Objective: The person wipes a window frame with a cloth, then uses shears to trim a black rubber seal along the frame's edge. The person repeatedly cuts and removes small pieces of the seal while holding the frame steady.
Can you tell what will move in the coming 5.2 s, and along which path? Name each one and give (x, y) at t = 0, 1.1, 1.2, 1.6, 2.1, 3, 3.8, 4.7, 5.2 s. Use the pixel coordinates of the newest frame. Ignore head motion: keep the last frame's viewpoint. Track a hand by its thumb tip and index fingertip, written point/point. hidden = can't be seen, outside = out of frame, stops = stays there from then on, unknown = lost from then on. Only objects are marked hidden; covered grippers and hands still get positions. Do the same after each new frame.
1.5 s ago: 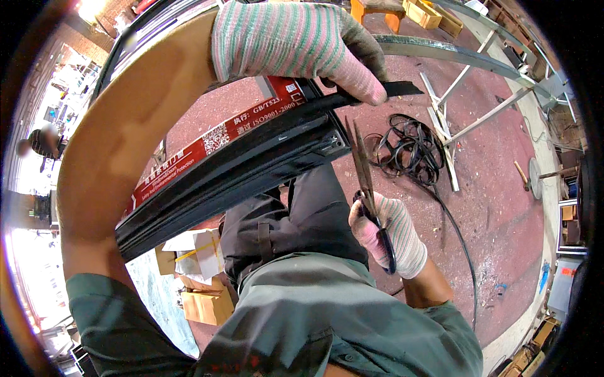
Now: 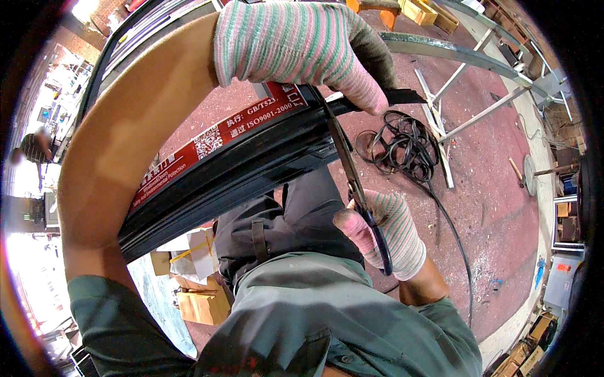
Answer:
metal shears with dark handles: (360, 193) (395, 204) (390, 202) (396, 208) (390, 207) (387, 203) (381, 206) (372, 215) (368, 214)
black rubber seal strip: (307, 115) (262, 160) (262, 160) (300, 195) (295, 119) (282, 126) (316, 150) (260, 140) (260, 140)
left hand: (410, 116)/(390, 93) (218, 253)/(239, 217) (215, 242)/(237, 224) (240, 221)/(255, 192) (271, 144)/(281, 123) (306, 141)/(322, 110) (298, 181)/(308, 144) (300, 171)/(286, 161) (302, 168)/(285, 161)
right hand: (338, 220)/(343, 218) (393, 234)/(354, 213) (390, 234)/(350, 211) (391, 241)/(358, 211) (382, 233)/(355, 219) (375, 235)/(353, 221) (369, 257)/(352, 223) (367, 273)/(360, 236) (372, 269)/(360, 238)

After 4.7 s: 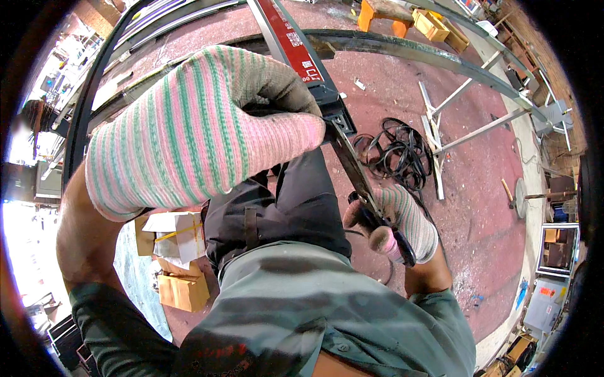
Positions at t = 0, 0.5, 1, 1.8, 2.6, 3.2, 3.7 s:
metal shears with dark handles: (368, 198) (363, 197) (362, 198) (362, 205) (358, 209) (363, 197) (358, 199)
black rubber seal strip: (274, 110) (273, 111) (273, 112) (280, 116) (287, 130) (312, 92) (316, 98)
left hand: (311, 135)/(296, 130) (313, 133)/(295, 131) (309, 135)/(295, 133) (313, 143)/(298, 136) (329, 158)/(311, 149) (295, 99)/(307, 75) (300, 101)/(298, 91)
right hand: (361, 250)/(353, 220) (366, 244)/(353, 223) (359, 245)/(352, 224) (352, 253)/(350, 230) (343, 247)/(343, 237) (368, 220)/(340, 227) (355, 222)/(331, 226)

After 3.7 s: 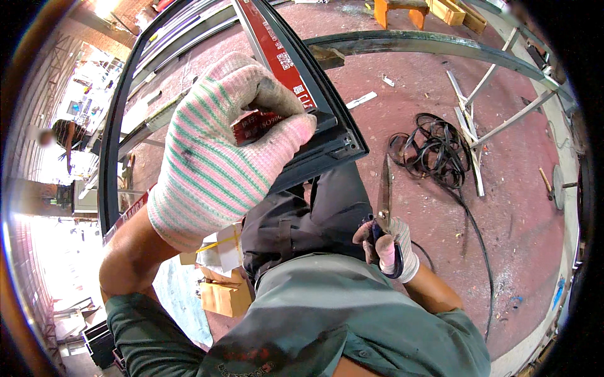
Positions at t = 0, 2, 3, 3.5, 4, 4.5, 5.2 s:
metal shears with dark handles: (384, 215) (399, 210) (422, 195) (432, 191) (427, 188) (427, 189) (427, 181)
black rubber seal strip: (319, 121) (296, 132) (257, 152) (248, 156) (245, 160) (237, 164) (232, 166)
left hand: (298, 130)/(292, 122) (270, 141)/(252, 108) (213, 177)/(196, 150) (187, 190)/(179, 164) (180, 198)/(165, 175) (164, 209)/(153, 184) (145, 220)/(135, 200)
right hand: (378, 243)/(359, 242) (402, 233)/(367, 231) (430, 216)/(385, 217) (443, 206)/(397, 209) (439, 201)/(397, 214) (439, 198)/(396, 206) (442, 190)/(398, 192)

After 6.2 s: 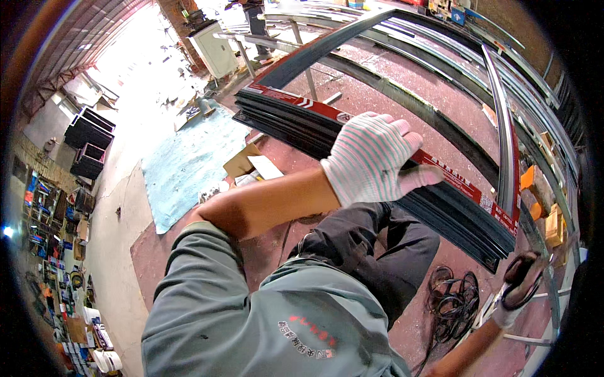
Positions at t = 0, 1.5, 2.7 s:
metal shears with dark handles: (528, 271) (443, 90) (552, 210)
dark window frame with red tape: (387, 165) (415, 118) (462, 186)
left hand: (432, 179)/(407, 149) (240, 105)/(252, 111) (304, 97)/(318, 103)
right hand: (527, 272)/(535, 258) (452, 113)/(463, 118) (544, 224)/(552, 227)

